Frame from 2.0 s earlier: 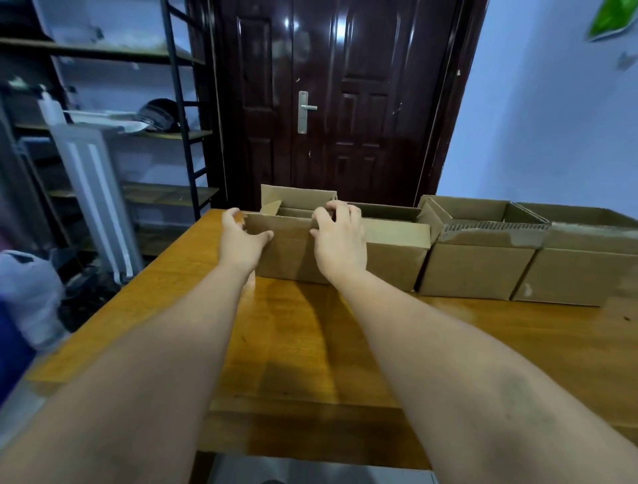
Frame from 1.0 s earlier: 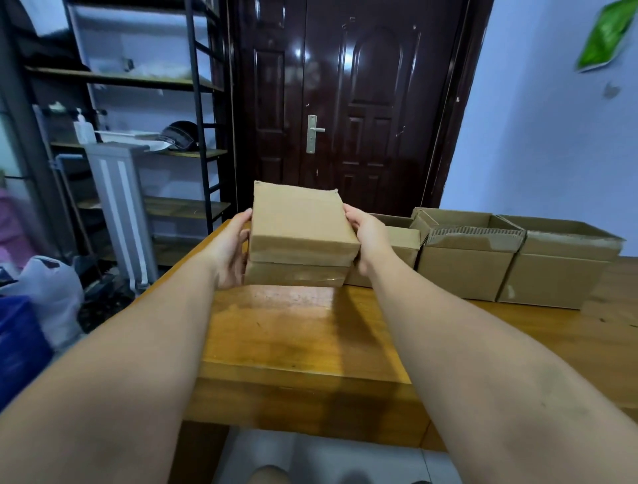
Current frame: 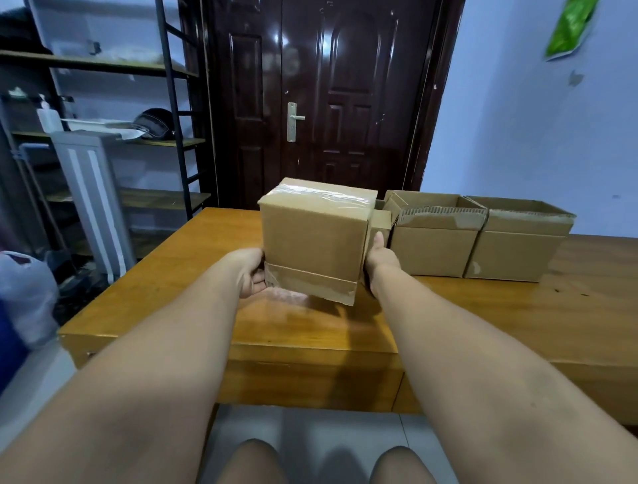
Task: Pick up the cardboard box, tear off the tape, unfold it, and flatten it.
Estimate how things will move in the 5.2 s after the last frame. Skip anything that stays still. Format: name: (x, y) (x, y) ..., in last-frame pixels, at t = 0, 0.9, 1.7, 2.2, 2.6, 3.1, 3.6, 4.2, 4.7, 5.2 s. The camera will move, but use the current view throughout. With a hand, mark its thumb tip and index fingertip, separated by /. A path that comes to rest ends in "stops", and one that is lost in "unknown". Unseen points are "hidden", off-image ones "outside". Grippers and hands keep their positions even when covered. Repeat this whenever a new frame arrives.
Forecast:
small brown cardboard box: (316, 239) (338, 276) (336, 280) (335, 284) (339, 283) stops
strip of clear packing tape: (321, 195) (343, 241) (340, 250) (339, 255) (341, 253) (338, 254) (338, 254) (337, 254) (329, 255) (318, 253)
left hand: (270, 258)/(277, 262) (268, 297)/(276, 294) unknown
right hand: (380, 232)/(368, 258) (399, 277)/(395, 282) unknown

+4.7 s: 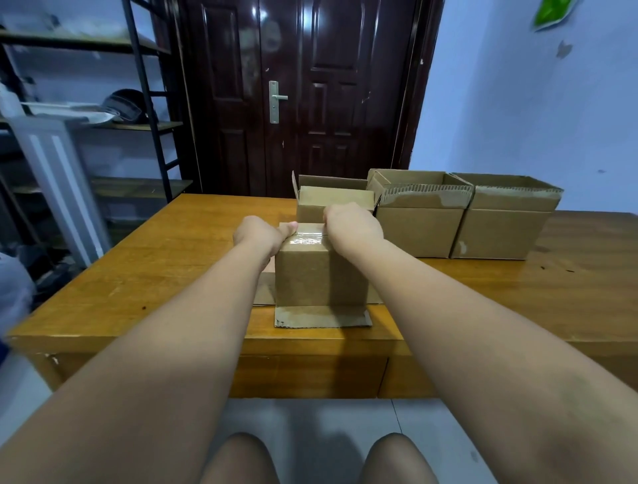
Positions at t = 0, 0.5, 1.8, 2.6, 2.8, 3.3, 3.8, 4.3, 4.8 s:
strip of clear packing tape: (308, 239) (296, 238) (295, 235) (296, 236) (295, 236) (294, 234) (301, 230) (310, 232) (303, 224)
left hand: (295, 222)/(273, 240) (284, 220)/(272, 239) (283, 244)/(283, 250) (279, 236)/(293, 233) (278, 234)/(287, 234) (268, 224)/(279, 231) (281, 214)/(296, 213) (314, 209)/(316, 215) (298, 216)/(304, 205)
right hand: (340, 228)/(334, 224) (296, 222)/(300, 218) (305, 221)/(312, 217) (307, 222)/(314, 218) (303, 223)/(313, 218) (286, 247)/(304, 218) (284, 242)/(302, 214) (272, 242)/(295, 230) (281, 225)/(314, 239)

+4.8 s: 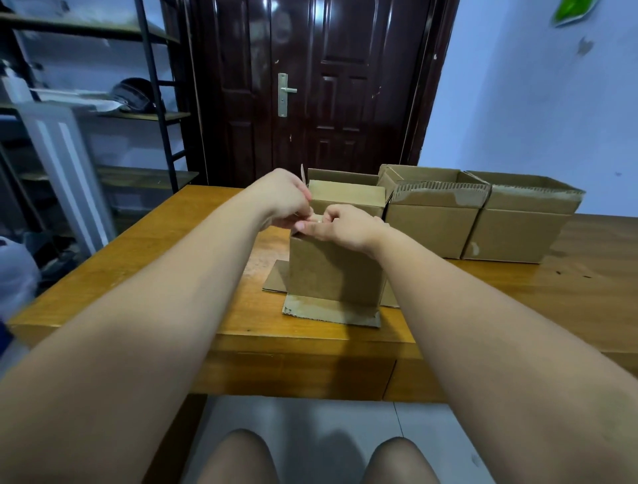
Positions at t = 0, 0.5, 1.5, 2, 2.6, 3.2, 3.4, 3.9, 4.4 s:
small brown cardboard box: (334, 267) (337, 268) (336, 266) (338, 265) (345, 265) (344, 266) (343, 265) (352, 268) (353, 269)
strip of clear packing tape: (312, 220) (312, 229) (316, 228) (321, 228) (341, 213) (378, 222) (377, 232) (394, 234) (398, 231)
left hand: (307, 211)/(313, 200) (324, 207)/(331, 176) (294, 226)/(306, 216) (303, 217)/(294, 211) (321, 211)/(320, 201) (345, 215)/(335, 212) (346, 218)/(337, 210) (356, 220)/(353, 213) (374, 224)/(353, 216)
right hand: (290, 219)/(323, 235) (311, 230)/(308, 235) (318, 228)/(315, 231) (326, 222)/(327, 230) (349, 205)/(343, 210) (399, 196)/(397, 196) (403, 195)/(398, 203) (420, 185)/(417, 205) (396, 222)/(398, 252)

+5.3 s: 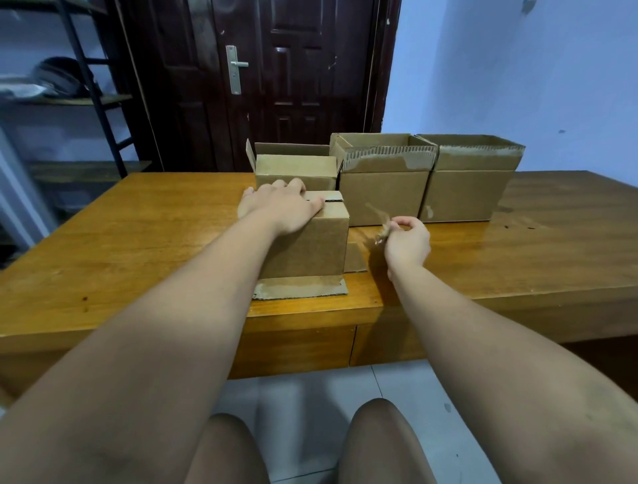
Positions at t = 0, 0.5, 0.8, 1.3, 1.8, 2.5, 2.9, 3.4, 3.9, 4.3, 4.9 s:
strip of clear packing tape: (383, 230) (377, 228) (381, 229) hidden hidden hidden hidden (469, 245) stops
left hand: (318, 194)/(300, 189) (317, 193)/(300, 188) (317, 192)/(299, 187) (317, 192)/(299, 188) (316, 193)/(300, 188) (316, 193)/(299, 189) (315, 193)/(299, 189) (316, 192)/(300, 187) (316, 188)/(296, 198) (314, 195)/(304, 195) (315, 233)/(304, 185)
right hand: (398, 222)/(392, 218) (375, 227)/(370, 228) (385, 231)/(384, 211) (393, 249)/(390, 229) (390, 231)/(379, 233) (372, 234)/(381, 213) (403, 220)/(404, 229) (378, 222)/(383, 208) (338, 191)/(342, 191) (340, 194)/(326, 185) (319, 156)/(329, 180)

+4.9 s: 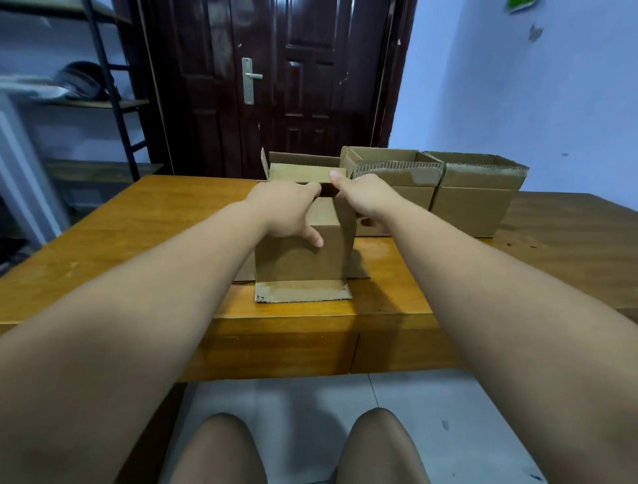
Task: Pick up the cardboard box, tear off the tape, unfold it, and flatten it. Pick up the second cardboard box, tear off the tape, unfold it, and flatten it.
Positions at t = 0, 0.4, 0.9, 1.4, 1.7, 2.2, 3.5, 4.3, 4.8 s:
small brown cardboard box: (304, 245) (300, 239) (298, 237) (297, 235) (296, 226) (305, 212) (174, 248) (179, 232) (181, 232)
narrow brown cardboard box: (303, 172) (303, 172) (303, 172) (303, 172) (303, 172) (303, 172) (303, 172) (303, 172) (264, 186)
left hand: (324, 239)/(315, 193) (327, 197)/(313, 207) (289, 201)/(281, 196) (255, 184)/(265, 177) (286, 205)/(260, 187) (278, 213)/(277, 205) (214, 251)/(189, 238) (220, 230)/(208, 240) (223, 234)/(212, 236)
right hand: (331, 167)/(339, 190) (328, 199)/(333, 205) (309, 207)/(311, 209) (355, 203)/(350, 190) (354, 178)/(355, 185) (339, 215)/(385, 192) (238, 257)/(248, 243) (270, 204)/(267, 161) (277, 215)/(289, 178)

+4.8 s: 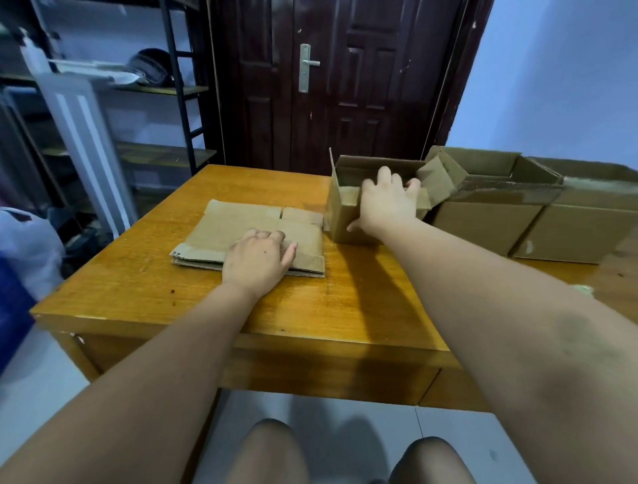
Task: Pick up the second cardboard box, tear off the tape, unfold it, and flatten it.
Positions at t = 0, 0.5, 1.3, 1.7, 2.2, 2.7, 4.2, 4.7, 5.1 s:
narrow brown cardboard box: (377, 203) (329, 178) (398, 203) (391, 240) (418, 244) (423, 239) (415, 263) (419, 263) (428, 271)
left hand: (293, 238)/(280, 238) (279, 237)/(273, 230) (392, 198)/(335, 140) (405, 217)/(378, 156) (339, 200)/(348, 254) (357, 223)/(362, 251) (345, 250)/(334, 264) (339, 230)/(344, 241) (343, 255)/(340, 249)
right hand: (349, 221)/(366, 181) (328, 153)/(364, 147) (444, 195)/(425, 217) (440, 227)/(427, 230) (465, 251)/(456, 249) (455, 267)/(450, 256) (456, 270)/(448, 264) (474, 275)/(455, 261) (489, 281)/(467, 264)

